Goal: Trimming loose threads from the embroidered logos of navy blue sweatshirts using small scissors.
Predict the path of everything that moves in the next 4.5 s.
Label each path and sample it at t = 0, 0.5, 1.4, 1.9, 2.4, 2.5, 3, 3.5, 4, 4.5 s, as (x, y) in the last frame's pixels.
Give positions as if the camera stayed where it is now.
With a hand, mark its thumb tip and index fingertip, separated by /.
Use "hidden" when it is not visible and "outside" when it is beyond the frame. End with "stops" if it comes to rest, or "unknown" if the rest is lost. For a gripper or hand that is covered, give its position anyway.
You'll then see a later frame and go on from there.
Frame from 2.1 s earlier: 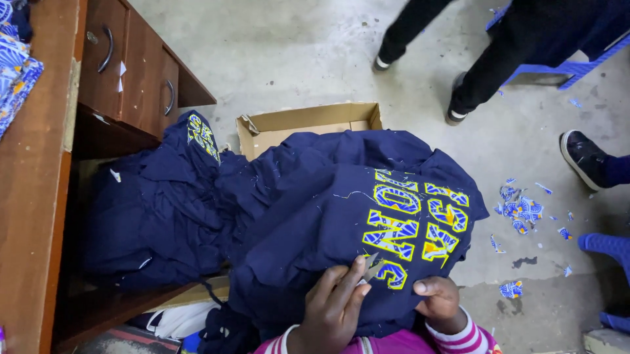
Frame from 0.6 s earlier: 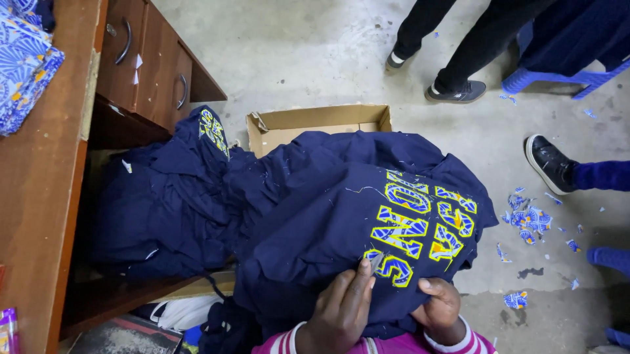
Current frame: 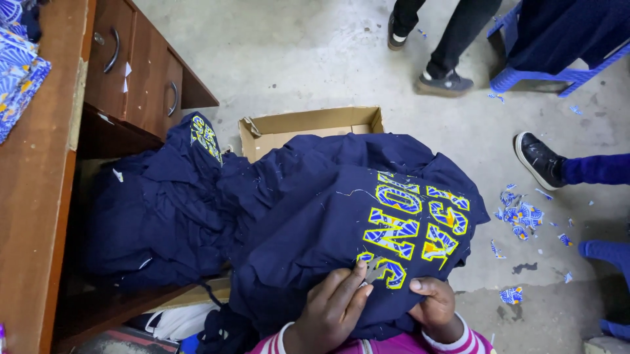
navy sweatshirt with ISK LIONS logo: (360, 222) (360, 223) (369, 208) (359, 208) (362, 208) (361, 209) (360, 210) (354, 211) (360, 214) (362, 216)
small thread scissors: (368, 274) (364, 273) (353, 270) (370, 290) (358, 278) (361, 279) (359, 277) (353, 267) stops
left hand: (369, 288)/(363, 263) (360, 287)/(360, 264) (351, 282)/(349, 258) (365, 296)/(366, 274) (355, 287)/(352, 269) (356, 287)/(354, 271) (353, 284)/(355, 269) (353, 276)/(351, 252) (349, 277)/(345, 254) (351, 279)/(343, 261)
right hand: (412, 287)/(401, 245) (412, 287)/(404, 243) (430, 268)/(412, 233) (418, 265)/(401, 240) (427, 266)/(405, 238) (426, 266)/(404, 240) (426, 267)/(402, 240) (416, 246)/(392, 229) (387, 273)/(385, 251) (386, 280)/(380, 259)

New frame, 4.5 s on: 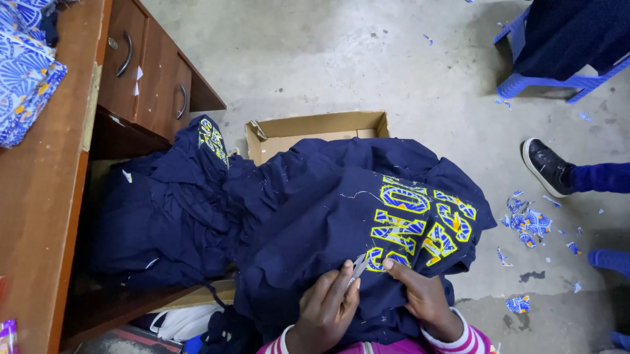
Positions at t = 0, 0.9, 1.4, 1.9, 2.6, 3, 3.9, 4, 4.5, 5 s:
navy sweatshirt with ISK LIONS logo: (366, 218) (363, 223) (355, 228) (359, 245) (351, 240) (361, 236) (359, 246) stops
small thread scissors: (355, 271) (353, 272) (339, 279) (324, 189) (360, 321) (323, 207) (358, 234) (359, 240) (371, 247) (381, 244)
left hand: (355, 280)/(348, 262) (354, 280)/(346, 259) (354, 294)/(356, 255) (358, 189)/(368, 167) (376, 327)/(395, 330) (344, 211)/(341, 186) (363, 245)/(364, 217) (364, 251)/(365, 224) (368, 254)/(374, 233) (374, 251)/(383, 235)
right hand: (391, 282)/(385, 262) (391, 283)/(380, 268) (378, 291)/(365, 267) (411, 303)/(400, 297) (402, 253)/(392, 240) (416, 258)/(398, 250) (413, 262)/(398, 256) (412, 261)/(399, 243) (409, 258)/(397, 238) (413, 270)/(400, 261)

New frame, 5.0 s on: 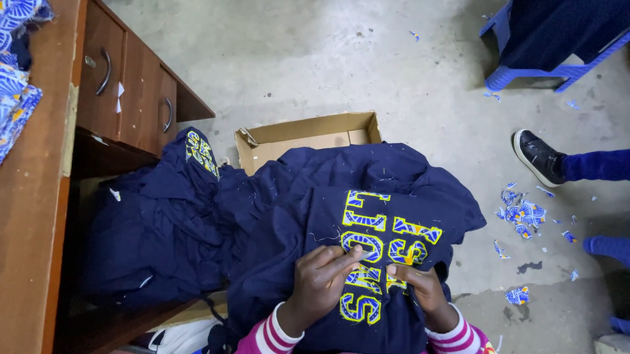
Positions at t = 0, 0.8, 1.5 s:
small thread scissors: (360, 257) (368, 248) (365, 240)
left hand: (354, 264)/(362, 248) (359, 257)/(367, 238) (356, 246)/(368, 236)
right hand: (397, 280)/(384, 271) (390, 274)/(386, 256) (386, 274)/(384, 253)

